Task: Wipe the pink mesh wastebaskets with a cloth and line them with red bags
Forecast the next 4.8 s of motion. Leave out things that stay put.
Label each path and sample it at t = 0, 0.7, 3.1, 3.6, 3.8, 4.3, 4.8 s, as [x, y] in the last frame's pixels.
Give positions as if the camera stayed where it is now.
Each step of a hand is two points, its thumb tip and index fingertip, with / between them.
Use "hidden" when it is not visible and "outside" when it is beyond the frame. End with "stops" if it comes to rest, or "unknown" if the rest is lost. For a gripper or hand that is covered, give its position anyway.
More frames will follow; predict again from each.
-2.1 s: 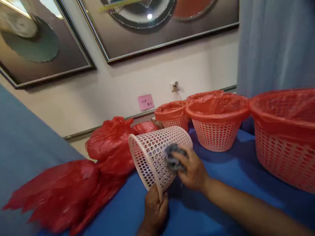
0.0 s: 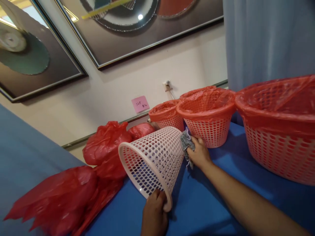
pale pink mesh wastebasket: [154, 164] [151, 163] [156, 161] [155, 150] [153, 155] [156, 157] [149, 158]
gray cleaning cloth: [187, 144] [181, 150] [182, 152] [153, 166] [182, 141] [164, 164] [163, 166]
left hand: [162, 205]/[169, 197] [174, 200]/[175, 185] [153, 203]/[158, 193] [149, 173]/[154, 166] [155, 183]/[159, 175] [163, 190]/[166, 188] [158, 194]/[162, 173]
right hand: [188, 147]/[187, 137] [184, 155]/[181, 144] [184, 157]/[180, 145] [161, 175]/[151, 161] [182, 146]/[181, 138] [170, 173]/[163, 159] [170, 176]/[160, 163]

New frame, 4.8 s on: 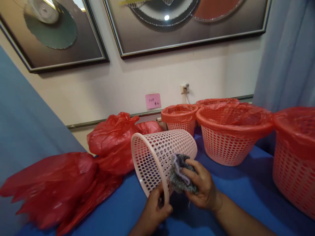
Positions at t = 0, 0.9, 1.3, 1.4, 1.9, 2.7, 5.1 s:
pale pink mesh wastebasket: [162, 160] [161, 170] [168, 180] [167, 179] [164, 171] [167, 167] [173, 166]
gray cleaning cloth: [182, 174] [183, 192] [210, 156] [206, 159] [187, 188] [179, 193] [195, 168]
left hand: [173, 205]/[174, 180] [177, 226]/[182, 216] [165, 235]/[171, 215] outside/[169, 208] [175, 217]/[181, 203] [162, 218]/[170, 206] [166, 207]/[172, 194]
right hand: [188, 187]/[181, 169] [187, 212]/[184, 193] [209, 155]/[210, 149] [206, 161]/[207, 152] [191, 204]/[189, 183] [188, 204]/[178, 183] [201, 181]/[193, 160]

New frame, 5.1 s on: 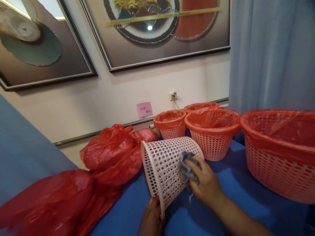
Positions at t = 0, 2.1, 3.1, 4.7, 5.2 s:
pale pink mesh wastebasket: [170, 169] [170, 172] [164, 173] [165, 168] [165, 173]
gray cleaning cloth: [188, 168] [187, 165] [190, 167] [178, 186] [201, 161]
left hand: [167, 206]/[172, 194] [163, 222]/[169, 214] [171, 217]/[177, 216] [171, 211]/[169, 193] [170, 216]/[177, 211]
right hand: [193, 178]/[186, 161] [194, 172]/[186, 157] [197, 176]/[189, 162] [187, 206]/[174, 183] [202, 166]/[197, 154]

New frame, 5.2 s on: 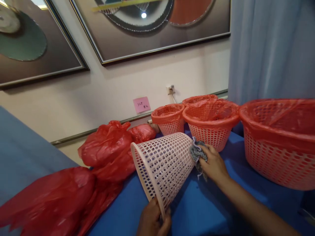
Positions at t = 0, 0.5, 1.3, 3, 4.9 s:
gray cleaning cloth: [198, 155] [188, 159] [185, 161] [177, 166] [173, 188]
left hand: [169, 210]/[175, 204] [168, 218]/[175, 213] [173, 223]/[175, 208] [173, 215]/[177, 202] [165, 223]/[166, 198]
right hand: [200, 159]/[194, 148] [194, 167]/[186, 153] [193, 174]/[183, 157] [186, 184]/[173, 167] [188, 201]/[169, 184]

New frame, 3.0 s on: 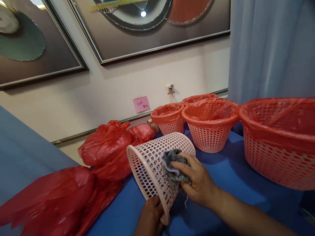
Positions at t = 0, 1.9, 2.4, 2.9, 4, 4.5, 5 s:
pale pink mesh wastebasket: [159, 169] [156, 170] [157, 174] [158, 178] stops
gray cleaning cloth: [175, 166] [171, 188] [197, 158] [186, 154] [169, 187] [173, 184] [192, 156]
left hand: [171, 215]/[175, 202] [163, 223]/[165, 198] unknown
right hand: [184, 184]/[171, 167] [186, 201]/[167, 184] [199, 157]/[193, 147] [190, 160]/[183, 146] [172, 207]/[164, 191] [179, 199]/[171, 179] [193, 161]/[189, 150]

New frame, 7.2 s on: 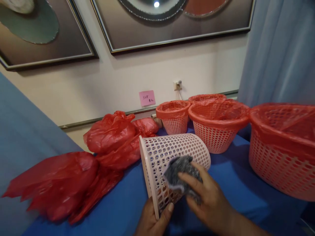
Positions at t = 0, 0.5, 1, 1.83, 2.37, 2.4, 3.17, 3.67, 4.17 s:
pale pink mesh wastebasket: [172, 167] [169, 165] [164, 164] [168, 163] [163, 166] [164, 166] [166, 170] [164, 169] hidden
gray cleaning cloth: [182, 176] [171, 188] [191, 153] [161, 193] [171, 170] [165, 176] [168, 174] [180, 168] [164, 191]
left hand: [172, 203]/[173, 185] [179, 217]/[179, 202] [165, 201]/[171, 192] [161, 209]/[163, 192] [167, 212]/[172, 203] [167, 212]/[173, 203] [169, 218]/[168, 211] [161, 207]/[164, 192] unknown
right hand: [194, 188]/[183, 171] [187, 201]/[174, 181] [193, 158]/[188, 144] [174, 207]/[159, 196] [181, 183]/[172, 163] [177, 190]/[167, 170] [178, 197]/[164, 175] [189, 183]/[179, 166] [177, 204]/[165, 189]

